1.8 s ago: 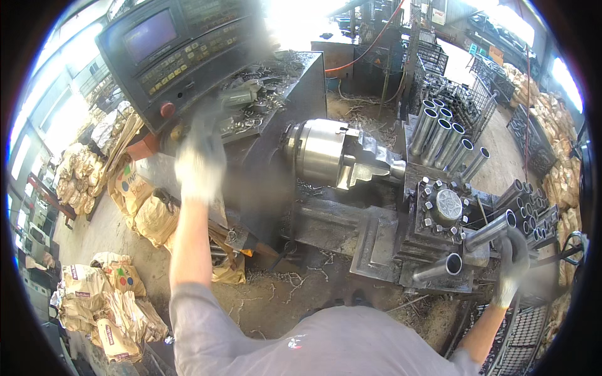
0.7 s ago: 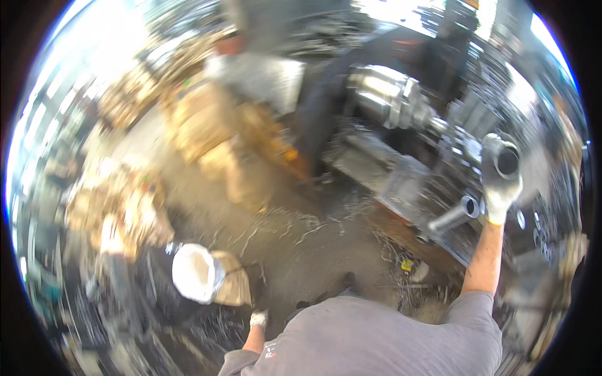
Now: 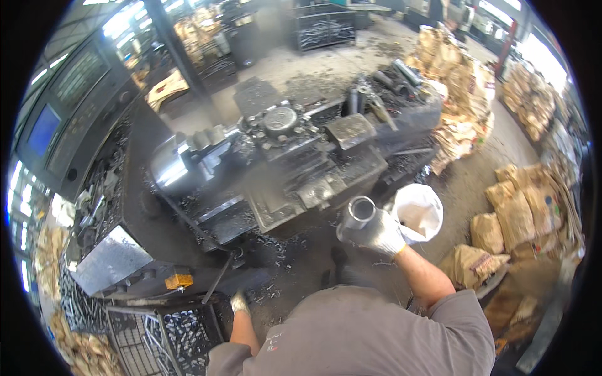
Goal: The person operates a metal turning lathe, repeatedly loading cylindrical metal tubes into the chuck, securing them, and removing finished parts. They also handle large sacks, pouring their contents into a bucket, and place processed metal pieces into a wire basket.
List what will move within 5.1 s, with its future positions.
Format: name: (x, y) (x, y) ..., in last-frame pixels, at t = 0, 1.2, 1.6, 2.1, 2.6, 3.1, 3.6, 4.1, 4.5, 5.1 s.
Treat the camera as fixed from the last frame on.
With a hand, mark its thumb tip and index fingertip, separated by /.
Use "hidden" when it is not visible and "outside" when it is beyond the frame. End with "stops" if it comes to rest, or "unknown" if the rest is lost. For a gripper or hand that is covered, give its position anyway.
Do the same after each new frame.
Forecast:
steel tube: (357, 216) (317, 175) (317, 175) (317, 175) (317, 175) (317, 175) (317, 175) (317, 175) (319, 171) (236, 233)
steel tube: (229, 136) (229, 136) (229, 136) (231, 129) (248, 109) (214, 123) (270, 202) (422, 224) hidden hidden
split metal sleeve half: hidden hidden hidden hidden (262, 117) (241, 143) (273, 219) (264, 230) (286, 232) (227, 227)
split metal sleeve half: hidden hidden hidden hidden (259, 111) (243, 132) (279, 199) (279, 202) (279, 202) (264, 198)
left hand: (239, 287)/(245, 288) (216, 210)/(198, 208) (183, 162)/(175, 149) (188, 149)/(175, 132) (188, 157)/(173, 143) (223, 168)/(217, 147) (258, 200)/(268, 198) (248, 210)/(270, 212) (277, 212)/(294, 213) (220, 215)/(226, 214)
right hand: (344, 233)/(351, 218) (257, 153)/(250, 149) (300, 133)/(300, 135) (248, 145)/(245, 141) (279, 118)/(274, 108) (243, 169)/(246, 149) (285, 231)/(289, 223) (420, 231)/(425, 226) (316, 187)/(321, 170) (262, 202)/(268, 198)

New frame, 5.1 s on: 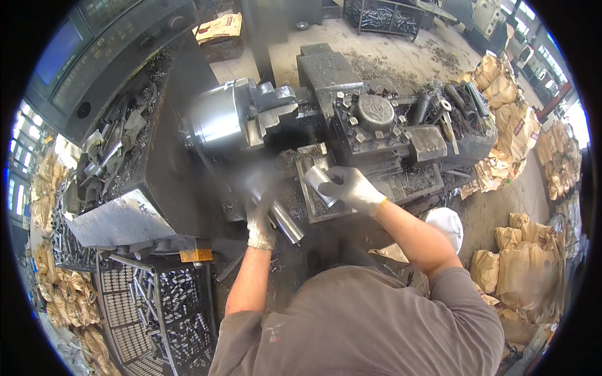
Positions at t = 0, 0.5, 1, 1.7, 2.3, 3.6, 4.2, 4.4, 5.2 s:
steel tube: (279, 216) (296, 85) (306, 103) (305, 101) (305, 101) hidden hidden hidden hidden
split metal sleeve half: (268, 205) (299, 94) hidden hidden hidden hidden hidden hidden hidden
split metal sleeve half: (321, 184) (298, 83) hidden hidden hidden hidden hidden hidden hidden
left hand: (265, 190)/(271, 189) (255, 187)/(254, 174) (221, 271)/(226, 268) (197, 268)/(201, 267) (170, 63)/(149, 45) (397, 360)/(399, 357) (473, 352)/(477, 343) (475, 353)/(478, 342) outside
right hand: (321, 189)/(325, 185) (319, 97)/(299, 69) (320, 119)/(314, 108) (311, 94)/(310, 77) (380, 209)/(373, 193) outside unknown

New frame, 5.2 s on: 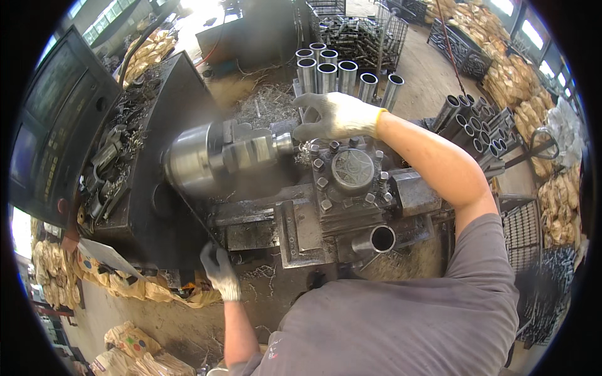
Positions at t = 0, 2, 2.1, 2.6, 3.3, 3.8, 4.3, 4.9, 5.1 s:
steel tube: (373, 241) (200, 141) (246, 180) (315, 223) (308, 224) (308, 224) (268, 224) (280, 241) (231, 215)
steel tube: (282, 142) (274, 148) (282, 142) (304, 139) (285, 260) (356, 256) (365, 246) stops
split metal sleeve half: hidden hidden hidden (304, 144) (296, 264) (278, 275) (261, 226) (278, 238) (265, 219)
split metal sleeve half: hidden hidden hidden (303, 134) (304, 256) (299, 249) (296, 253) (287, 234) (268, 197)
left hand: (220, 249)/(209, 243) (234, 154)/(215, 152) (270, 181)/(257, 168) (325, 228)/(311, 208) (292, 246)/(294, 239) (262, 254)/(277, 247) (256, 211)/(255, 199) (231, 236)/(271, 214) (275, 194)/(285, 187)
right hand: (297, 137)/(302, 106) (293, 158)/(294, 147) (288, 158)/(292, 151) (320, 149)/(321, 140) (300, 278)/(301, 269) (333, 266)/(338, 242) (304, 275)/(307, 263) (273, 260)/(288, 235) (271, 237)/(248, 178)

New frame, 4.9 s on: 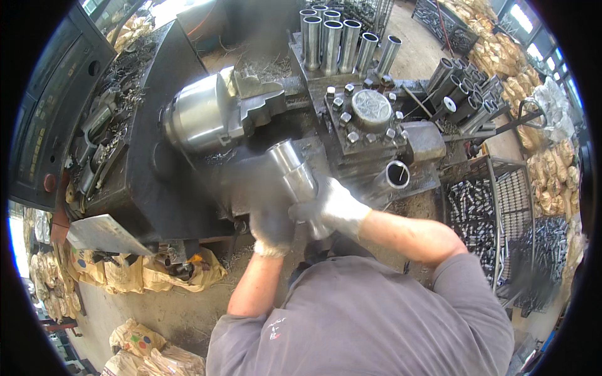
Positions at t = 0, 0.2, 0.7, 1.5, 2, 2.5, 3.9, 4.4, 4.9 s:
steel tube: (299, 186) (268, 133) (293, 95) (277, 88) (293, 94) (293, 94) hidden hidden hidden
steel tube: (388, 182) (388, 182) (388, 182) (388, 182) (388, 182) (388, 182) outside outside outside
split metal sleeve half: (293, 188) (294, 149) (293, 104) hidden hidden hidden hidden hidden hidden
split metal sleeve half: (302, 182) (293, 129) (291, 95) hidden hidden hidden hidden hidden hidden
left hand: (245, 187)/(283, 162) (279, 149)/(287, 143) (238, 253)/(242, 252) (182, 271)/(194, 276) (84, 159)/(61, 147) (259, 246)/(252, 236) (458, 360)/(462, 352) outside/(421, 375) outside
right hand: (291, 211)/(301, 186) (301, 170)/(274, 105) (309, 111)/(304, 100) (287, 104)/(274, 83) (429, 121)/(425, 108) (421, 191)/(417, 174) outside outside outside

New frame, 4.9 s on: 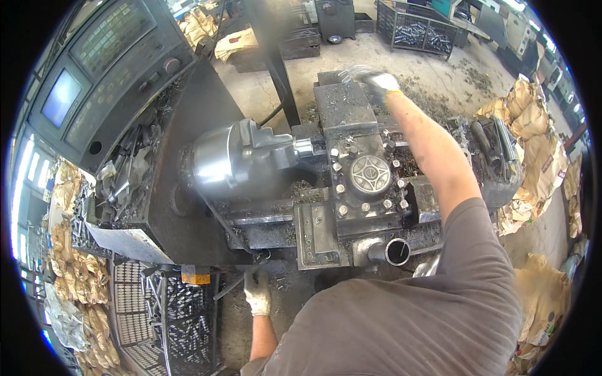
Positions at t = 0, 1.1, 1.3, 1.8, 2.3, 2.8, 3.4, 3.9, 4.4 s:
steel tube: (300, 148) (379, 84) (367, 73) (312, 268) (442, 296) hidden hidden hidden hidden
steel tube: (388, 252) (388, 252) (388, 252) (388, 252) (388, 252) (366, 268) (263, 236) (309, 145) (299, 151)
split metal sleeve half: hidden (379, 93) (375, 86) (316, 263) (284, 270) (312, 292) (267, 237) (315, 149) hidden
split metal sleeve half: hidden (385, 90) (383, 79) (328, 257) (328, 252) (328, 252) (276, 226) (314, 139) hidden
left hand: (263, 273)/(258, 267) (224, 157)/(211, 135) (232, 157)/(216, 130) (314, 247)/(312, 237) (271, 246)/(294, 250) (302, 267)/(325, 273) (253, 229)/(262, 210) (244, 277)/(247, 270) (192, 295)/(202, 298)
right hand: (353, 79)/(354, 89) (371, 116)/(383, 96) (368, 111)/(386, 64) (321, 284)/(329, 262) (435, 304)/(436, 306) (356, 266)/(358, 248) (272, 251)/(288, 234) (344, 150)/(330, 134) (314, 163)/(319, 149)

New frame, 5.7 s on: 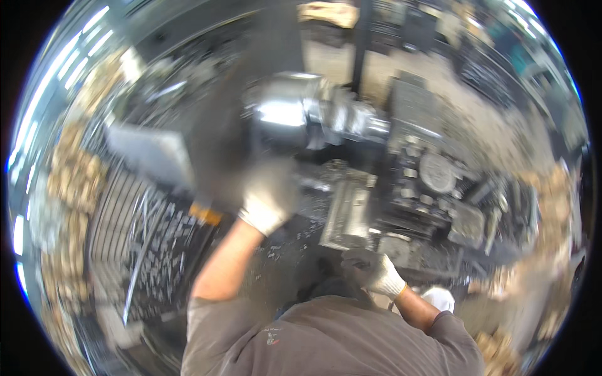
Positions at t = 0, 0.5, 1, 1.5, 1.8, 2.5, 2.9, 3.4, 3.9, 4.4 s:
flared steel tube: hidden hidden hidden hidden hidden (200, 229) (141, 243) (126, 286) (122, 291) outside
flared steel tube: hidden hidden hidden hidden hidden hidden hidden (189, 215) (165, 207) (119, 325)
left hand: (291, 180)/(288, 164) outside outside outside (145, 315)/(141, 313) (131, 285)/(135, 287) (131, 275)/(126, 273) (129, 281)/(126, 282) (123, 283)/(123, 285) outside
right hand: (347, 269)/(346, 255) (232, 333)/(228, 325) outside/(231, 375) (185, 334)/(185, 331) (147, 238)/(150, 236) (197, 218)/(199, 215) (142, 242)/(142, 239) (192, 220)/(192, 216) (164, 213)/(163, 208) (122, 328)/(117, 326)

